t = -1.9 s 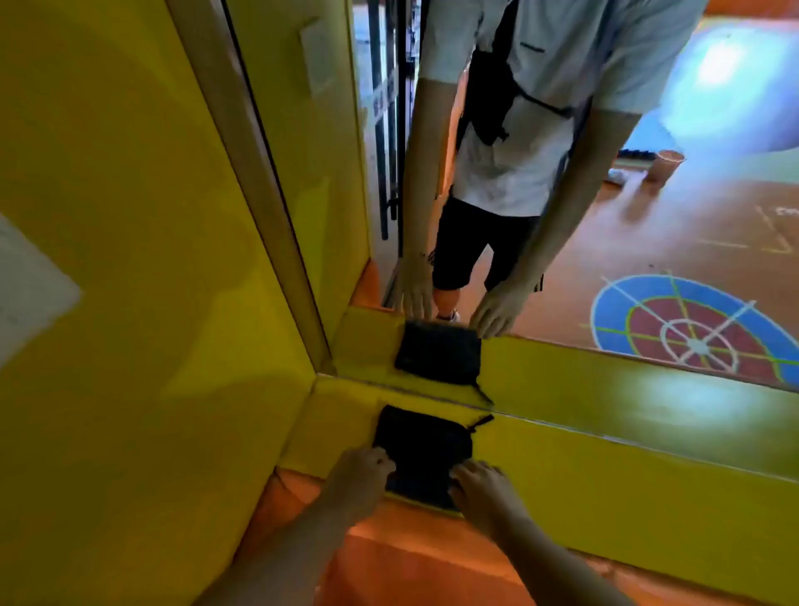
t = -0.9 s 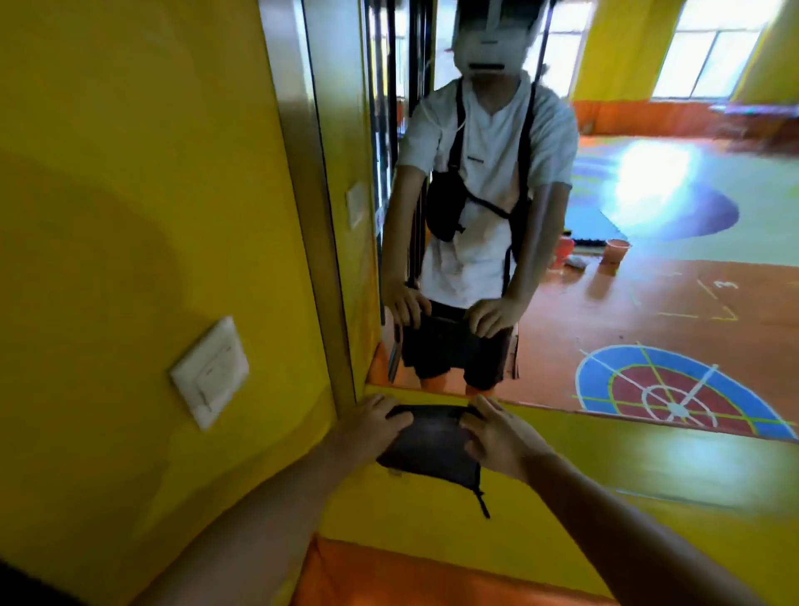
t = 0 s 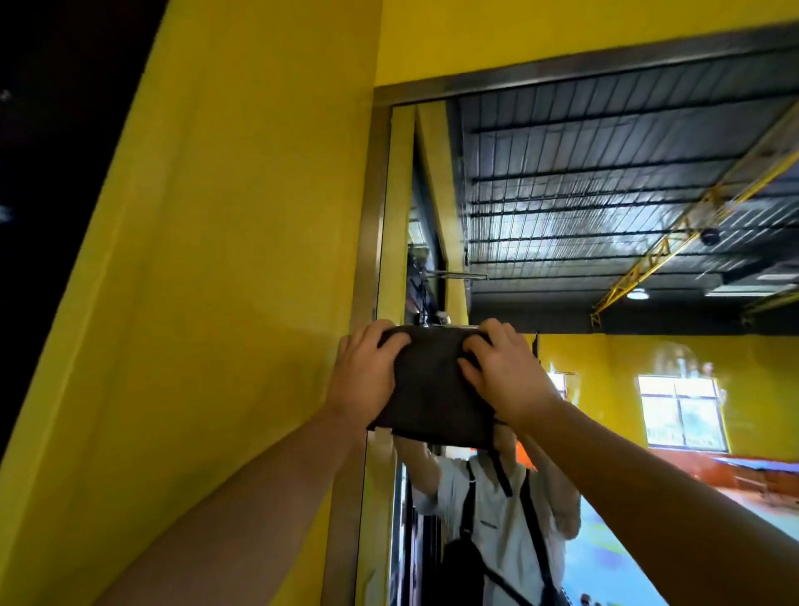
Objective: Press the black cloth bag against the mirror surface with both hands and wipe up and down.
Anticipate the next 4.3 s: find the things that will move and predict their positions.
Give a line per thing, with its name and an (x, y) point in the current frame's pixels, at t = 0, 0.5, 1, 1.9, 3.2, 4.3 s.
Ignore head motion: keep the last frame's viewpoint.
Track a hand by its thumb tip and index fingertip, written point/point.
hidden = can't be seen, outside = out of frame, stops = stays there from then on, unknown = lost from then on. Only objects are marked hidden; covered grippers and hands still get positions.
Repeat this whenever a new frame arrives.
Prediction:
black cloth bag: (433, 385) (428, 290) (425, 290) (420, 407) outside outside
left hand: (387, 364)/(402, 342) (392, 268)/(398, 252) (412, 275)/(408, 249) (405, 398)/(401, 367) outside outside
right hand: (466, 366)/(472, 354) (433, 266)/(454, 254) (425, 281)/(431, 245) (421, 405)/(424, 367) outside outside

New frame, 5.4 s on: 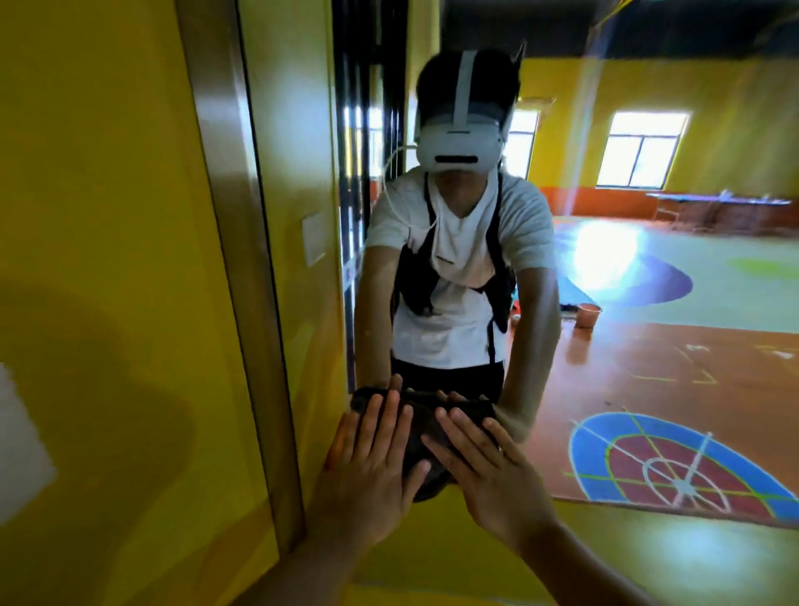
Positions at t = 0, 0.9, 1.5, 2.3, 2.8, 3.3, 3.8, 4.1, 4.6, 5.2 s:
black cloth bag: (422, 444) outside outside outside outside outside (577, 163) (551, 286) (507, 465) (486, 564)
left hand: (422, 458)/(403, 402) outside outside outside outside outside (559, 179)/(556, 101) (534, 308)/(533, 243) (500, 488)/(498, 442) (474, 583)/(476, 549)
right hand: (465, 466)/(433, 425) outside outside outside outside outside (581, 178)/(601, 102) (551, 304)/(562, 243) (508, 489)/(514, 445) (502, 582)/(492, 555)

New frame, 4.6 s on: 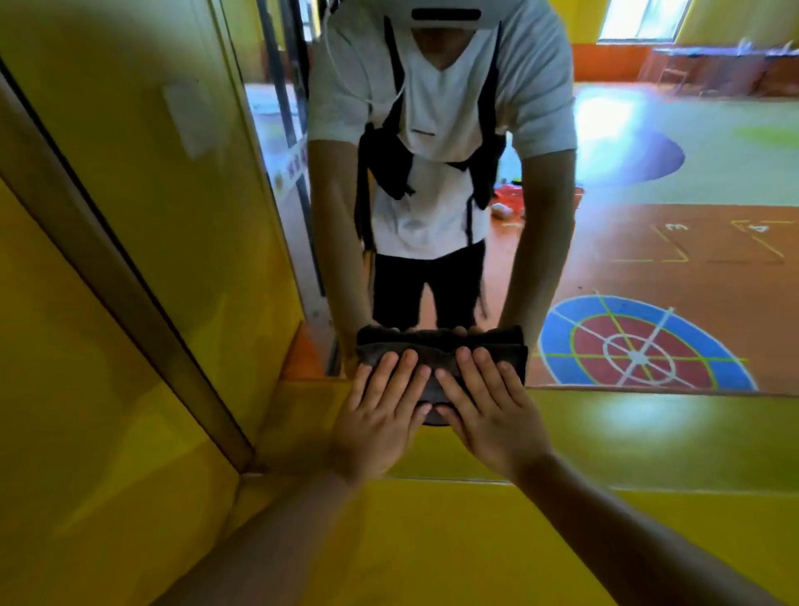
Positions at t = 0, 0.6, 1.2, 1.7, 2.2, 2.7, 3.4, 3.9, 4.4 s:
black cloth bag: (436, 380) (429, 458) (479, 465) (527, 395) (703, 38) hidden hidden hidden hidden
left hand: (429, 402)/(423, 358) (419, 473)/(417, 448) (467, 477)/(474, 456) (524, 408)/(521, 358) (696, 32)/outside unknown
right hand: (439, 401)/(441, 360) (444, 470)/(432, 453) (516, 484)/(487, 461) (545, 411)/(539, 365) (730, 45)/outside unknown

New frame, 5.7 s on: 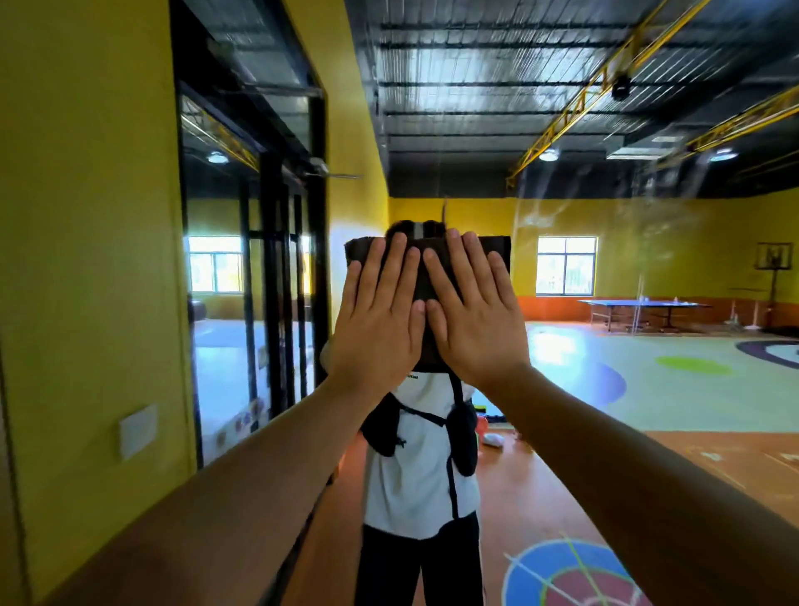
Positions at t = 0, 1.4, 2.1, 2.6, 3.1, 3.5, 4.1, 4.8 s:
black cloth bag: (427, 304) outside outside outside outside (507, 484) (520, 274) (537, 35)
left hand: (417, 297)/(406, 249) outside outside outside outside/(485, 605) (501, 487)/(489, 435) (515, 265)/(503, 213) (536, 7)/outside
right hand: (435, 296)/(440, 247) outside outside outside outside (519, 485)/(518, 439) (534, 266)/(535, 217) (561, 5)/outside

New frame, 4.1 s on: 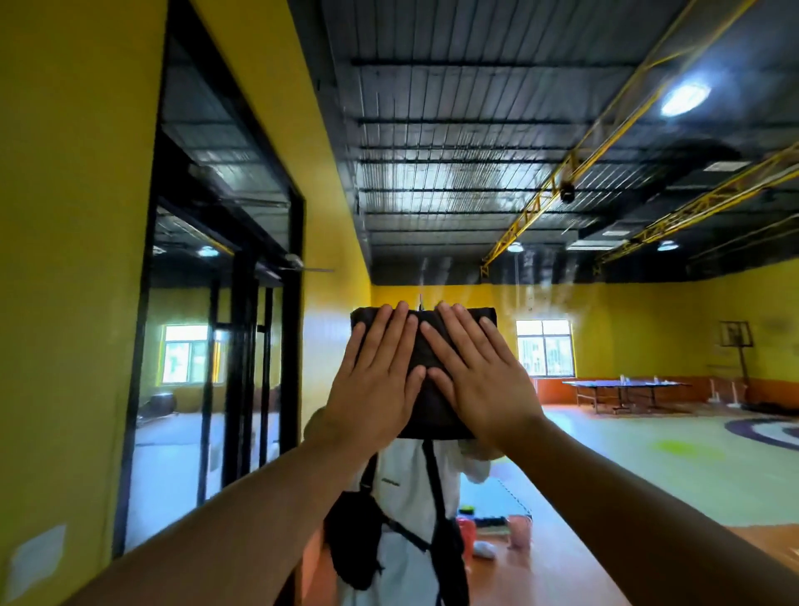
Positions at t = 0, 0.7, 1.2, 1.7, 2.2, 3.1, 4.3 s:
black cloth bag: (423, 372) (423, 178) (426, 149) (510, 151) (533, 202) (539, 364) outside
left hand: (418, 364)/(405, 316) (417, 161)/(410, 120) (419, 124)/(410, 88) (509, 131)/(497, 95) (531, 189)/(513, 153) (531, 359)/(517, 313) outside
right hand: (435, 364)/(434, 320) (433, 161)/(426, 123) (433, 129)/(428, 91) (522, 137)/(519, 99) (547, 193)/(532, 154) (548, 360)/(542, 316) outside

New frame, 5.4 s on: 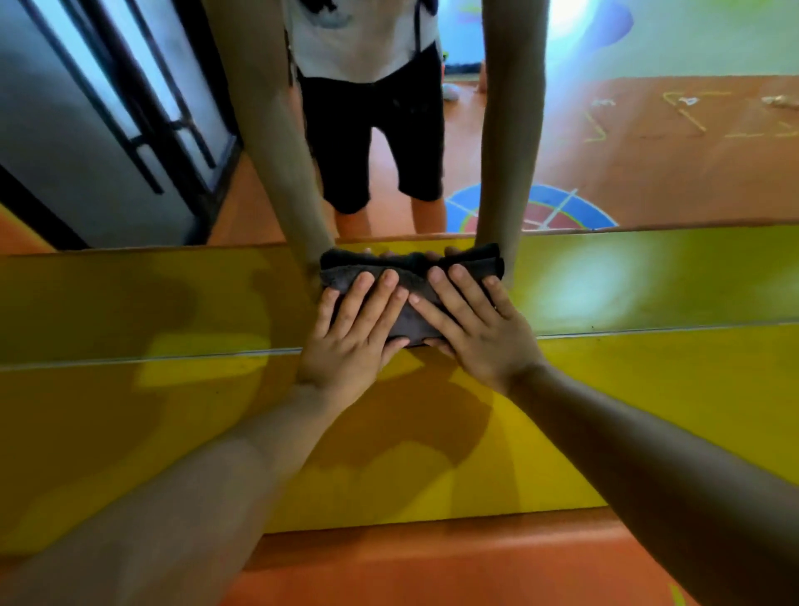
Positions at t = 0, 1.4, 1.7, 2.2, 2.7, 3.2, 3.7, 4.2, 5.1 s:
black cloth bag: (412, 304) outside hidden hidden hidden hidden hidden hidden hidden
left hand: (406, 331)/(393, 280) outside unknown
right hand: (428, 326)/(418, 286) outside unknown

